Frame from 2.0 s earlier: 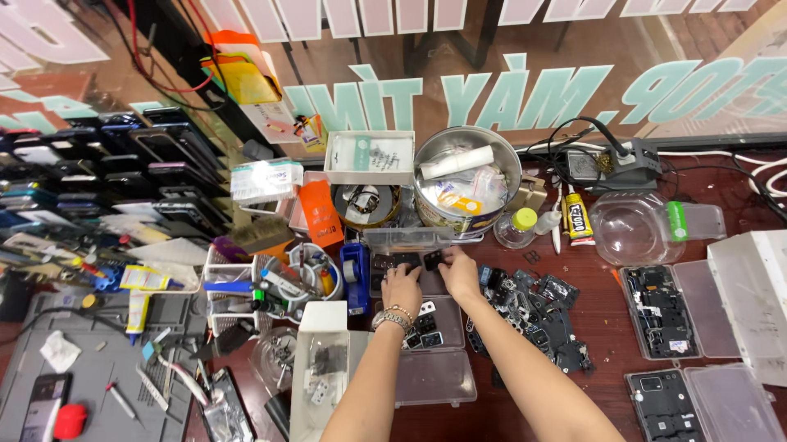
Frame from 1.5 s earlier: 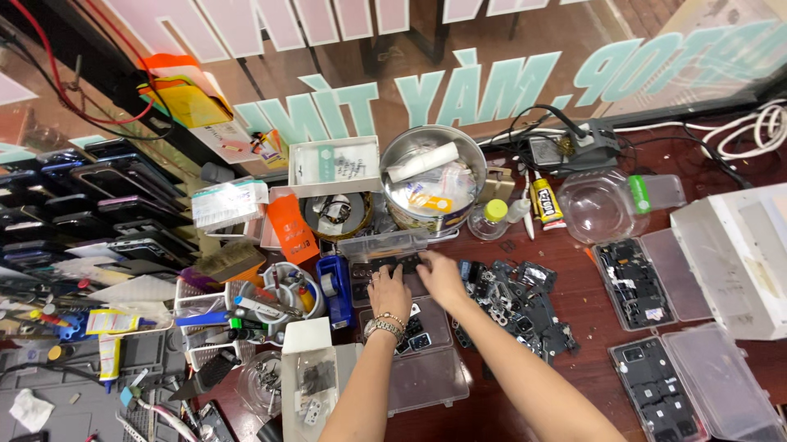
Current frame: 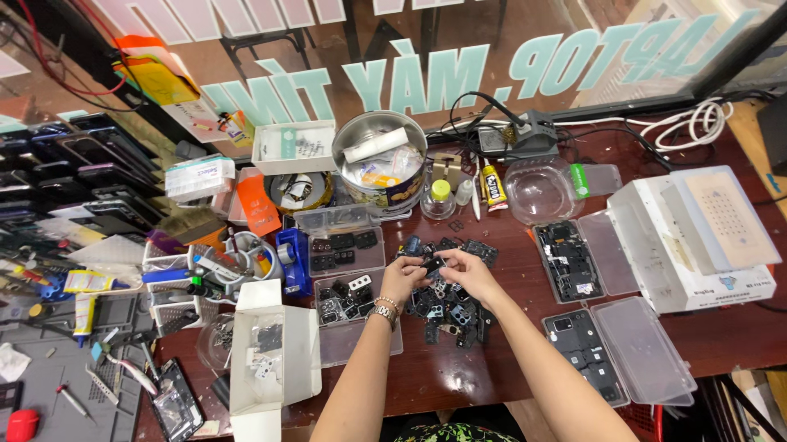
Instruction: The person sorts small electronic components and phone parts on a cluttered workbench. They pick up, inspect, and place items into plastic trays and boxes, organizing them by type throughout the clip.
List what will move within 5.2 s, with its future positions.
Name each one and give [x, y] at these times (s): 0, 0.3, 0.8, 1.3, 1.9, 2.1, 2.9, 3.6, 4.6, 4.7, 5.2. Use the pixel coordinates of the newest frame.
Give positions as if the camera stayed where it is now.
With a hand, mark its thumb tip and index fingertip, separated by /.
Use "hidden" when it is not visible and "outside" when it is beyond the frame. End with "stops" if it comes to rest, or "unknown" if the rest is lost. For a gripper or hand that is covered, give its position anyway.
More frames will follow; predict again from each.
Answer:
small black lens cover: [433, 263] [381, 262] [374, 256] stops
flat dark gray cover plate: hidden hidden hidden hidden [492, 254] [492, 259] [502, 275] [563, 309] [593, 331] [582, 319] hidden
left hand: [422, 270]/[421, 263] [371, 265]/[366, 261] [362, 254]/[359, 251] [424, 254]/[421, 251] [475, 257]/[478, 259] [481, 258]/[482, 256] [490, 261]/[493, 266] [547, 298]/[550, 291] [562, 338]/[583, 314] [561, 323]/[576, 303] [458, 269]/[462, 264]
right hand: [442, 271]/[436, 255] [405, 266]/[401, 255] [395, 264]/[393, 257] [487, 255]/[495, 242] [502, 265]/[509, 258] [498, 283]/[506, 270] [513, 281]/[509, 275] [575, 326]/[580, 317] [601, 340]/[607, 336] [592, 322]/[596, 318] [503, 277]/[505, 271]

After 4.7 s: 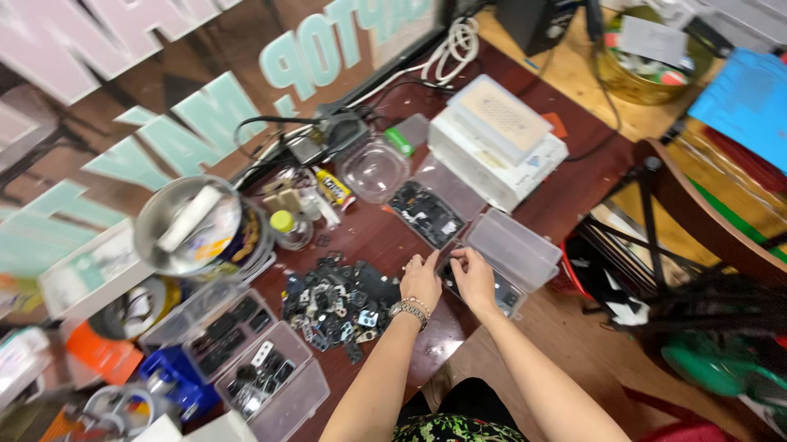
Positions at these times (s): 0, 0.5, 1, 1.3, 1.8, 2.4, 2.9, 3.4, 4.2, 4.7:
small dark camera bezel: hidden hidden hidden hidden [332, 296] [265, 355] hidden hidden hidden hidden
gray metal camera bracket: hidden hidden hidden hidden hidden hidden hidden hidden [316, 307] [292, 315]
left hand: [436, 276]/[437, 252] [334, 288]/[337, 280] [334, 295]/[336, 289] [325, 297]/[327, 293] [339, 298]/[339, 296] [255, 379]/[256, 372] [273, 336]/[276, 329] [290, 324]/[294, 320] [309, 303]/[318, 301] [276, 322]/[282, 316]
right hand: [453, 261]/[455, 255] [377, 267]/[376, 260] [373, 268]/[378, 261] [360, 309]/[364, 291] [343, 290]/[339, 287] [269, 352]/[266, 342] [306, 290]/[307, 281] [307, 326]/[298, 303] [324, 307]/[320, 300] [309, 313]/[307, 310]

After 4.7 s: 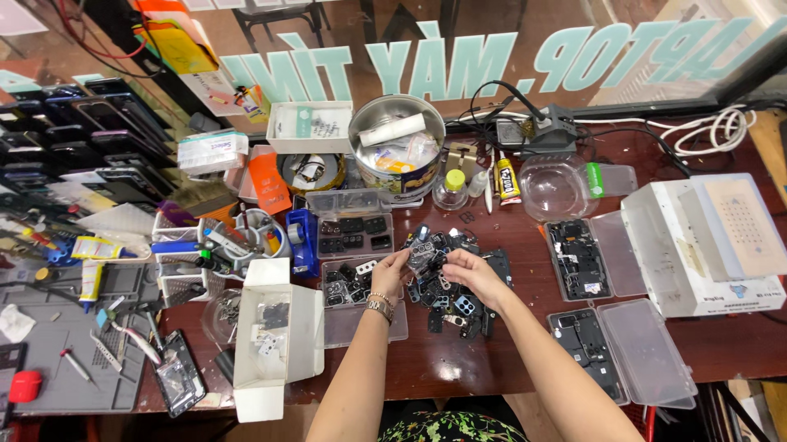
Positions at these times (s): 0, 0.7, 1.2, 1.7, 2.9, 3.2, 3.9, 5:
gray metal camera bracket: [419, 257] [408, 253] [380, 257] [381, 280] hidden hidden hidden hidden
black camera frame: hidden [440, 238] [427, 242] [422, 250] [387, 283] hidden hidden hidden
left hand: [405, 252]/[410, 251] [400, 261]/[399, 251] [378, 263]/[373, 254] [385, 287]/[379, 290] [383, 289]/[382, 284] [389, 278]/[390, 277] [422, 267]/[421, 265] [403, 264]/[406, 258]
right hand: [446, 266]/[444, 263] [448, 240]/[451, 231] [435, 244]/[435, 235] [429, 252]/[429, 242] [400, 286]/[396, 284] [405, 280]/[404, 276] [441, 267]/[448, 255] [443, 269]/[439, 257]

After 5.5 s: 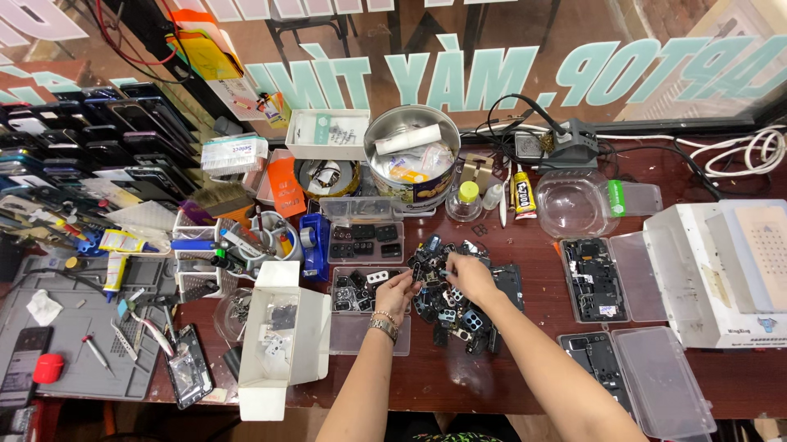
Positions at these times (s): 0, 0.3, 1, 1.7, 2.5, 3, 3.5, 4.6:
silver-edged square camera frame: hidden [421, 269] [382, 275] hidden hidden hidden hidden hidden
narrow black speaker module: hidden hidden hidden hidden hidden [476, 245] [508, 262] [568, 320]
left hand: [409, 277]/[412, 272] [410, 278]/[414, 272] [355, 287]/[353, 286] [360, 271]/[354, 277] [434, 272]/[433, 277] [469, 265]/[466, 258] [481, 265]/[479, 263] [555, 322]/[555, 315]
right hand: [447, 278]/[451, 269] [425, 273]/[425, 264] [387, 276]/[385, 267] [383, 267]/[382, 260] [456, 266]/[465, 247] [475, 250]/[480, 242] [514, 257]/[511, 246] [586, 319]/[585, 313]

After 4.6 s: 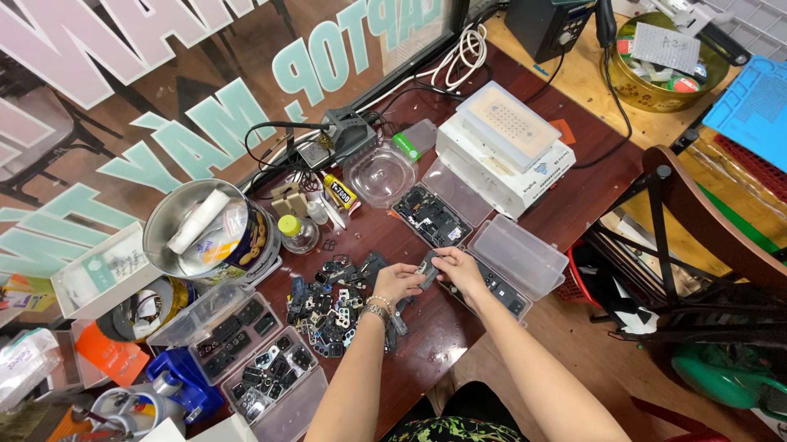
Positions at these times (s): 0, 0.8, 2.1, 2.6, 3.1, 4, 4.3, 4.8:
narrow black speaker module: [428, 269] [424, 195] [417, 181] [421, 184] [415, 181] hidden hidden hidden
large black motherboard cover with foil: hidden hidden hidden hidden hidden [367, 275] [373, 271] [382, 247]
left hand: [422, 277]/[419, 271] [405, 230]/[402, 221] [405, 198]/[406, 191] [413, 198]/[412, 191] [413, 206]/[414, 187] [309, 301]/[309, 296] [341, 304]/[342, 299] [369, 272]/[369, 265]
right hand: [436, 259]/[433, 254] [426, 191]/[429, 185] [439, 176]/[431, 173] [429, 189]/[432, 177] [434, 182]/[424, 176] [363, 267]/[369, 253] [372, 289]/[386, 263] [390, 258]/[397, 253]

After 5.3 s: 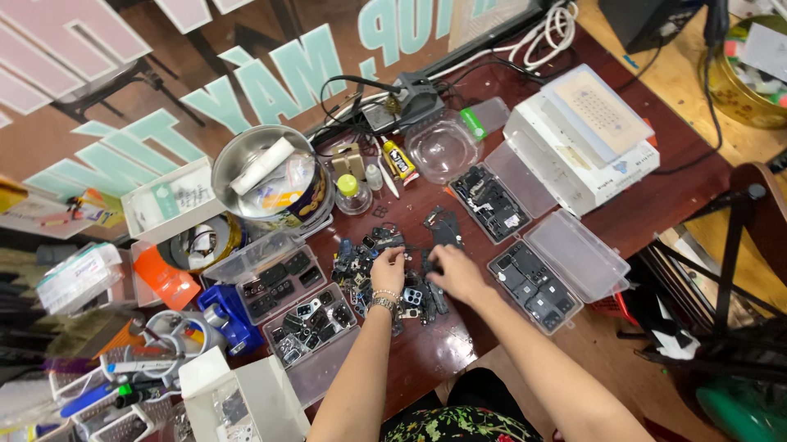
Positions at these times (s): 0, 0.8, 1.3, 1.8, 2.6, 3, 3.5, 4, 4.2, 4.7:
thin metal camera rim: hidden [405, 275] [382, 277] [321, 306] hidden hidden hidden hidden hidden hidden
rose gold triple-lens bezel: hidden hidden hidden hidden hidden hidden [378, 266] [375, 264] [367, 272] [352, 291]
left hand: [401, 254]/[401, 250] [397, 279]/[397, 275] [375, 282]/[382, 278] [322, 316]/[321, 313] [349, 286]/[352, 283] [371, 298]/[364, 290] [370, 268]/[370, 264] [364, 261]/[365, 259] [353, 271]/[353, 264] [341, 292]/[342, 284]
right hand: [431, 280]/[434, 261] [410, 286]/[412, 269] [391, 278]/[385, 271] [335, 303]/[329, 298] [386, 281]/[385, 271] [385, 292]/[381, 279] [385, 272]/[386, 271] [384, 272]/[385, 267] [382, 261]/[377, 258] [381, 293]/[369, 282]

